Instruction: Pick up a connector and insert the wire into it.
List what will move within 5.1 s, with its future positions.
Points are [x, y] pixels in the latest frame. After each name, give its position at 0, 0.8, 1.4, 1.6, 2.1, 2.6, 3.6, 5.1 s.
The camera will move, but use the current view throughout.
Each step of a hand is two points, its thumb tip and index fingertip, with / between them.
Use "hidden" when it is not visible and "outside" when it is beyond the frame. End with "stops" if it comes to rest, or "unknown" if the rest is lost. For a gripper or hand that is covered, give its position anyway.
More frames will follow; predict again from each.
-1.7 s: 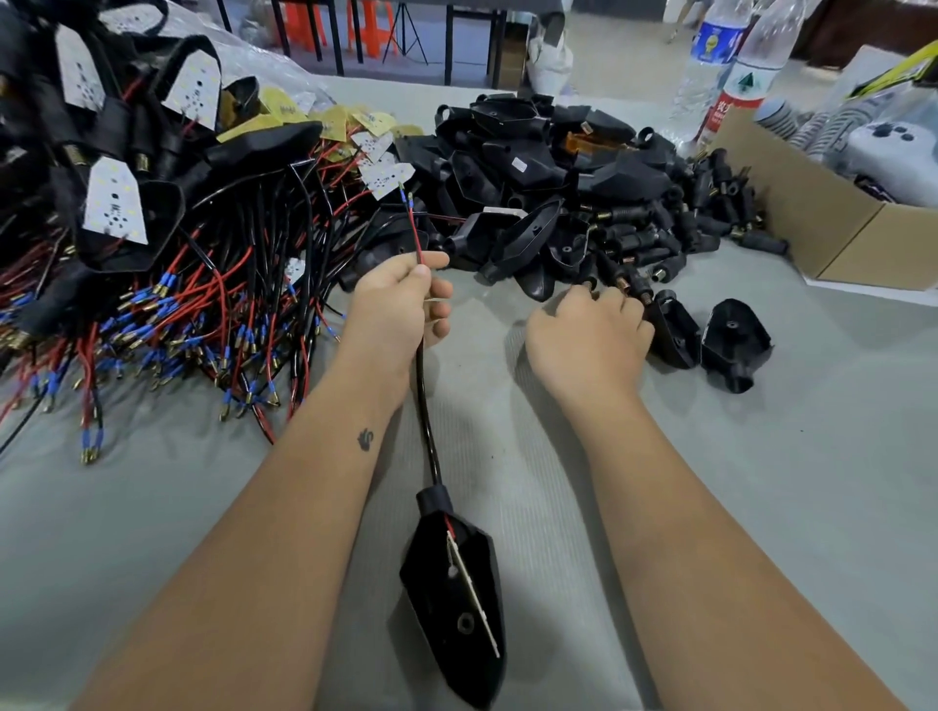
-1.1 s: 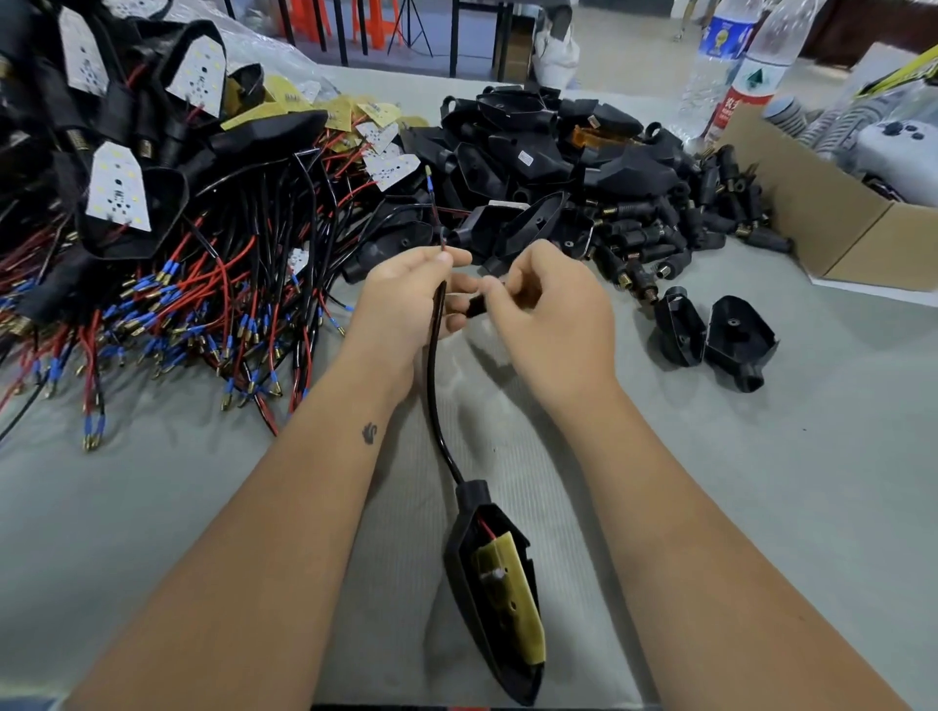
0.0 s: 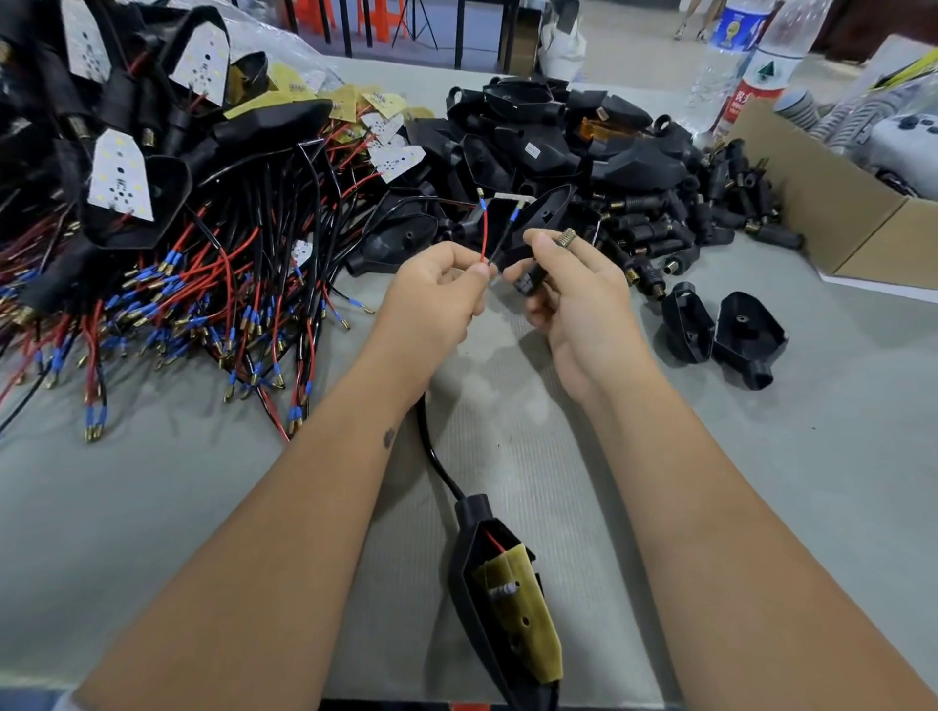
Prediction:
black mirror housing: [503, 608] [502, 606] [501, 610] [501, 609] [505, 609] [508, 618] [499, 619] [497, 632]
LED panel with cable: [519, 610] [520, 606] [519, 608] [521, 608] [525, 614] [530, 626] [515, 618] [517, 631]
black cylindrical connector: [539, 270] [536, 270] [559, 250] [550, 254] [517, 263] [496, 278] [536, 267] [525, 270]
left hand: [478, 266]/[495, 275] [478, 252]/[493, 256] [498, 263]/[500, 271] [493, 261]/[494, 272] [452, 273]/[466, 265] [452, 237]/[482, 249] [477, 263]/[486, 265] [475, 279]/[481, 284]
right hand: [536, 239]/[523, 240] [526, 234]/[524, 243] [565, 232]/[557, 231] [557, 232]/[552, 230] [511, 261]/[512, 245] [536, 234]/[485, 254] [584, 241]/[535, 248] [570, 234]/[518, 246]

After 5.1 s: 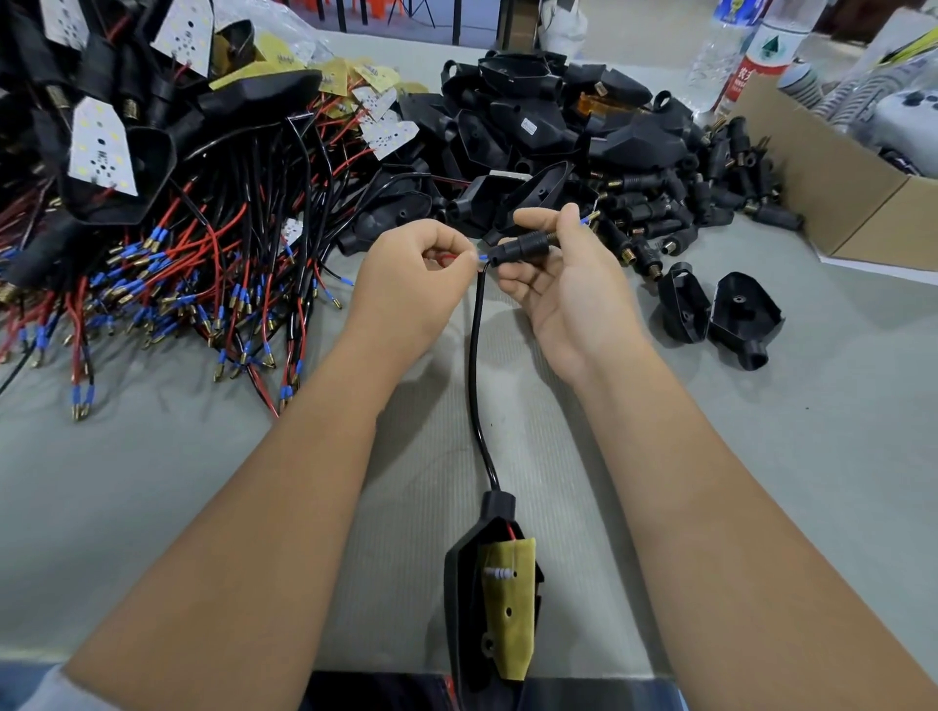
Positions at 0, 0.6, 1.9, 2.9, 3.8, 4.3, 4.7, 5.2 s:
LED panel with cable: [510, 605] [508, 594] [504, 606] [506, 597] [508, 589] [520, 621] [522, 619] [522, 605]
left hand: [470, 257]/[475, 262] [466, 237]/[472, 230] [475, 255]/[486, 245] [472, 246]/[468, 229] [466, 255]/[477, 236] [464, 239]/[475, 243] [470, 241]/[480, 244] [483, 248]/[482, 237]
right hand: [566, 211]/[513, 222] [568, 216]/[514, 222] [559, 220]/[505, 228] [573, 218]/[508, 219] [516, 246]/[506, 226] [509, 237]/[513, 247] [514, 236]/[516, 240] [518, 233]/[522, 237]

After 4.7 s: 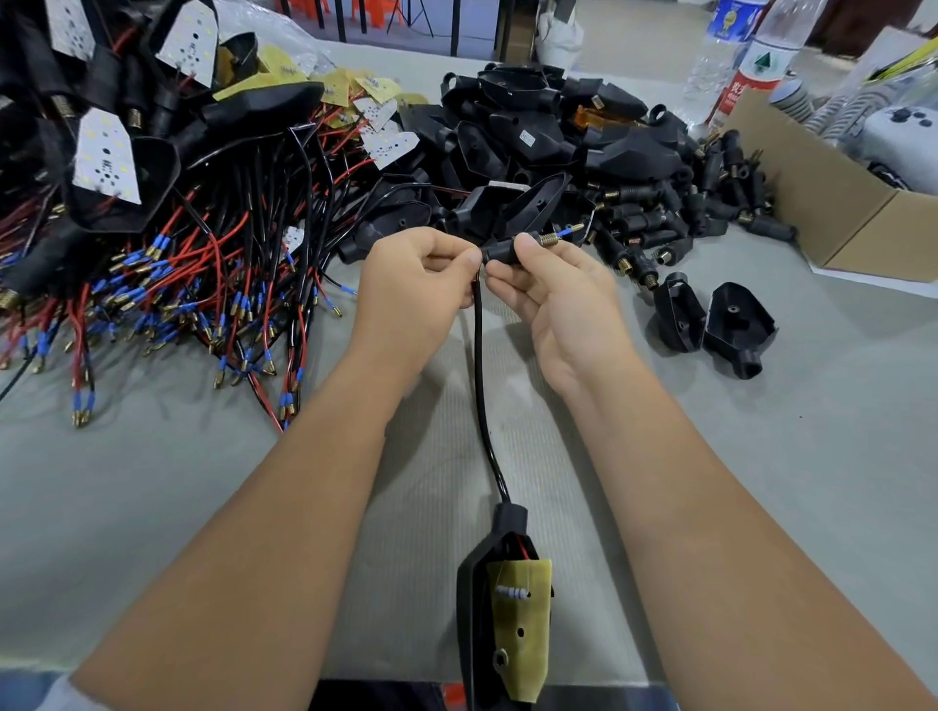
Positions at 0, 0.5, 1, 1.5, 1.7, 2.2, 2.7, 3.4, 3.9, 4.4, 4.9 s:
black mirror housing: [501, 619] [501, 612] [502, 613] [502, 609] [503, 608] [485, 580] [481, 574] [458, 562] [454, 558] [455, 563] [452, 588]
LED panel with cable: [520, 627] [520, 614] [521, 612] [521, 609] [521, 606] [501, 567] [497, 561] [474, 545] [471, 543] [472, 548] [471, 575]
black cylindrical connector: [507, 249] [511, 249] [525, 245] [523, 250] [536, 252] [549, 255] [545, 256] [548, 263] [535, 260] [519, 265] [510, 268]
left hand: [470, 251]/[479, 253] [482, 258]/[481, 247] [492, 272]/[494, 256] [497, 267]/[504, 268] [504, 283]/[512, 296] [497, 280]/[511, 292] [495, 271]/[505, 280] [502, 276]/[510, 279] [493, 266]/[501, 275] [479, 247]/[489, 265] [508, 273]/[510, 285]
right hand: [513, 246]/[515, 250] [517, 243]/[521, 247] [534, 228]/[533, 243] [529, 230]/[527, 249] [542, 233]/[534, 243] [580, 223]/[549, 233] [587, 222]/[538, 232] [596, 225]/[548, 238] [580, 218]/[544, 240] [583, 220]/[546, 233] [557, 221]/[544, 231]

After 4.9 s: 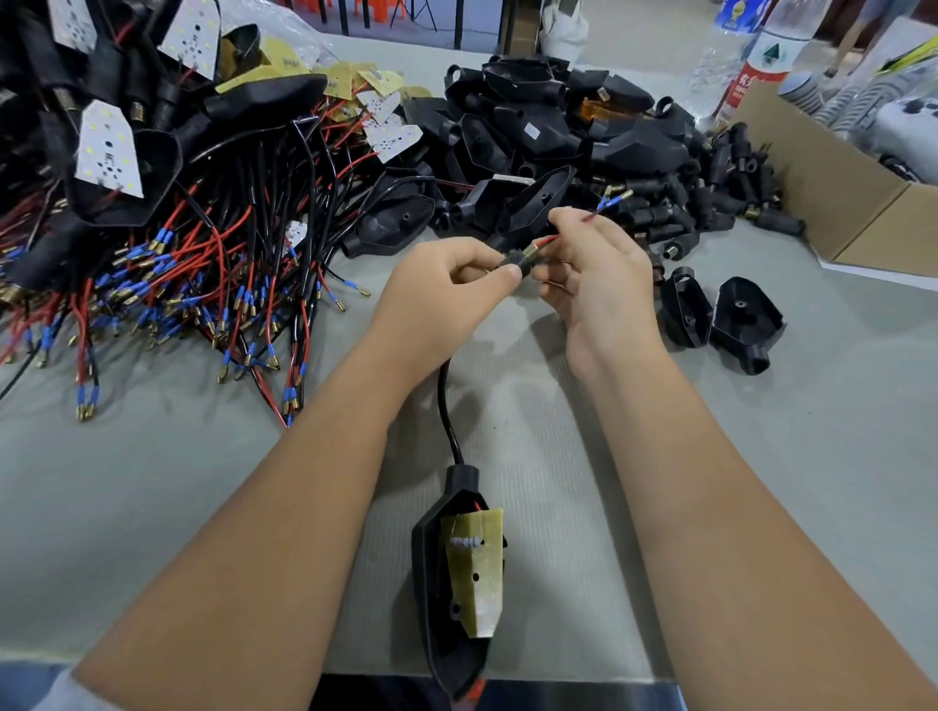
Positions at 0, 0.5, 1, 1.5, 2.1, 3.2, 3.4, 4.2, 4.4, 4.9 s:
black mirror housing: [456, 583] [459, 553] [459, 513] [454, 483] [431, 434] [446, 337] [455, 282] [452, 271] [451, 265] [439, 256]
LED panel with cable: [475, 570] [478, 546] [480, 512] [471, 486] [456, 431] [467, 337] [479, 286] [454, 266] [453, 261] [452, 256]
black cylindrical connector: [514, 262] [494, 307] [503, 297] [502, 329] [499, 342] [527, 271] [534, 256] hidden hidden hidden
left hand: [512, 268]/[514, 280] [494, 282]/[520, 288] [498, 271]/[521, 257] [503, 302]/[506, 311] [523, 295]/[506, 321] [495, 226]/[505, 262] [518, 290]/[493, 273] [436, 197]/[473, 227] [451, 196]/[483, 223] [450, 230]/[470, 217]
right hand: [562, 215]/[548, 225] [592, 219]/[577, 215] [511, 236]/[502, 238] [557, 230]/[554, 232] [565, 226]/[566, 233] [584, 215]/[584, 239] [611, 221]/[599, 230] [479, 253]/[472, 251] [476, 246]/[482, 256] [479, 250]/[480, 238]

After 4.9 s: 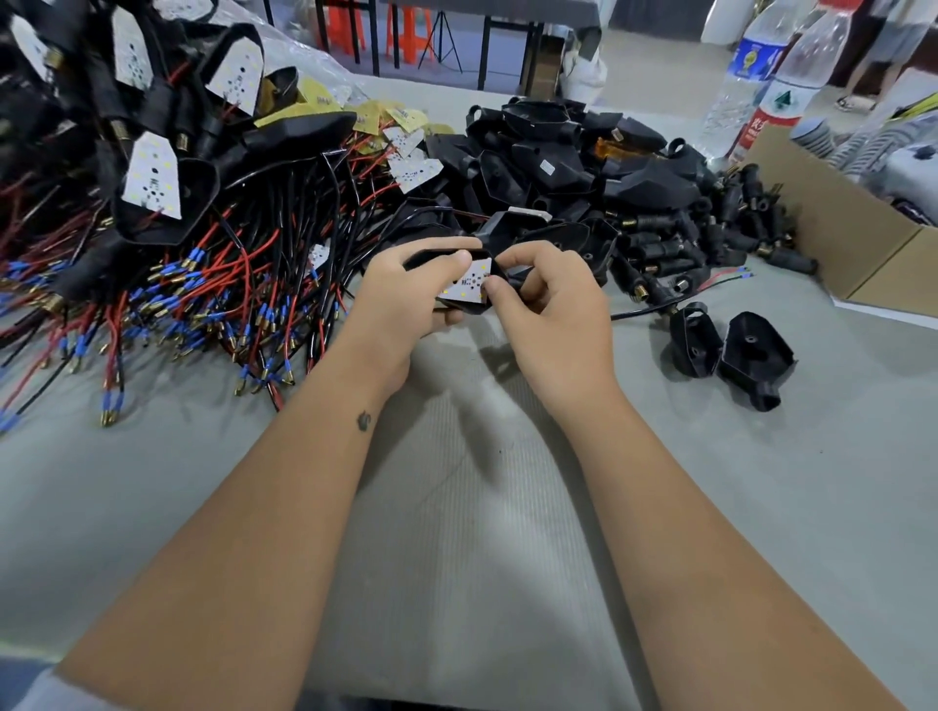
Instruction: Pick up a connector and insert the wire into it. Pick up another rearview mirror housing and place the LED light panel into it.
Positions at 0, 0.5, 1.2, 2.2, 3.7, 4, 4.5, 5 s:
black mirror housing: [453, 281] [465, 279] [463, 290] [478, 294] [394, 86] outside outside [203, 111]
LED panel with cable: [466, 281] [465, 274] [464, 287] [488, 294] [373, 74] outside outside [159, 85]
black cylindrical connector: hidden hidden hidden hidden [458, 231] [323, 168] [100, 66] hidden
left hand: [465, 257]/[485, 245] [445, 227]/[487, 254] [442, 231]/[486, 261] [473, 270]/[496, 266] [386, 61]/[407, 104] [196, 58]/[288, 87] [30, 98]/[88, 117] [23, 143]/[9, 102]
right hand: [492, 277]/[494, 266] [477, 290]/[477, 263] [479, 294]/[478, 273] [522, 267]/[517, 288] [421, 235]/[423, 258] [201, 38]/[198, 71] [126, 6]/[119, 42] [318, 102]/[284, 101]

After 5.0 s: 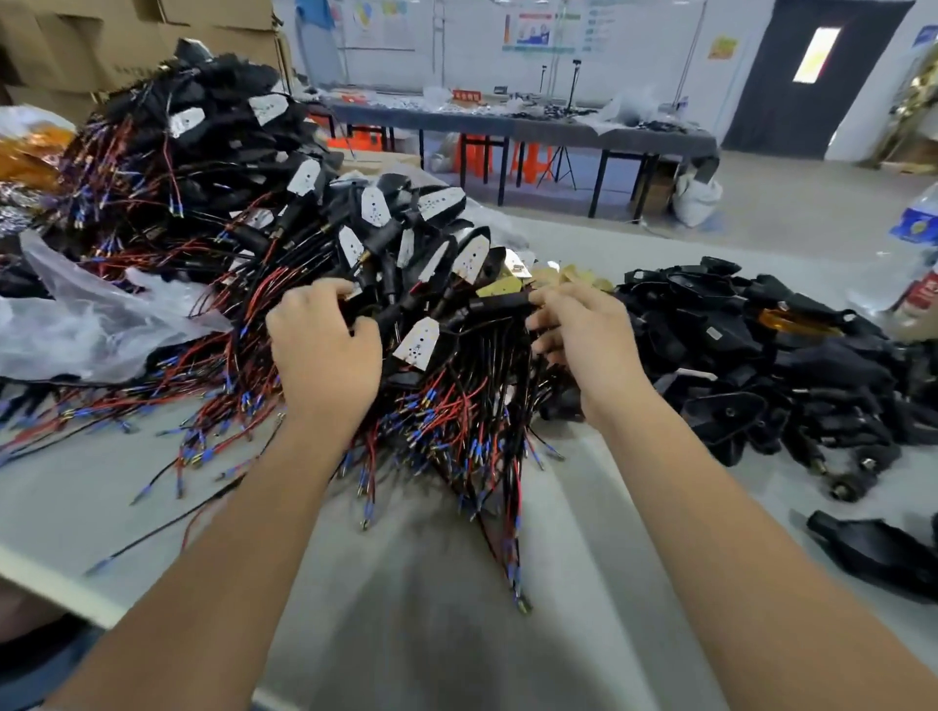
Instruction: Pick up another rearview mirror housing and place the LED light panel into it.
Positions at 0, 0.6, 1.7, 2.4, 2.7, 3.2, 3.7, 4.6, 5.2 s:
LED panel with cable: hidden hidden [913, 427] outside outside [913, 433] [862, 457] [905, 483] [901, 483]
black mirror housing: hidden [733, 424] [733, 424] [733, 424] [733, 424] [690, 444] [667, 436] [665, 416] [680, 417]
left hand: [351, 318]/[346, 290] [565, 407]/[575, 401] [696, 454]/[714, 443] [649, 448]/[674, 445] [656, 460]/[682, 453] [661, 471]/[654, 413] [636, 442]/[647, 419] [611, 426]/[609, 395] [633, 429]/[634, 397]
right hand: [548, 298]/[527, 299] [637, 455]/[619, 466] [774, 420]/[743, 435] [717, 425]/[709, 425] [724, 435]/[729, 482] [704, 444]/[695, 461] [658, 464]/[649, 459] [729, 437]/[749, 426] [716, 441]/[728, 429]

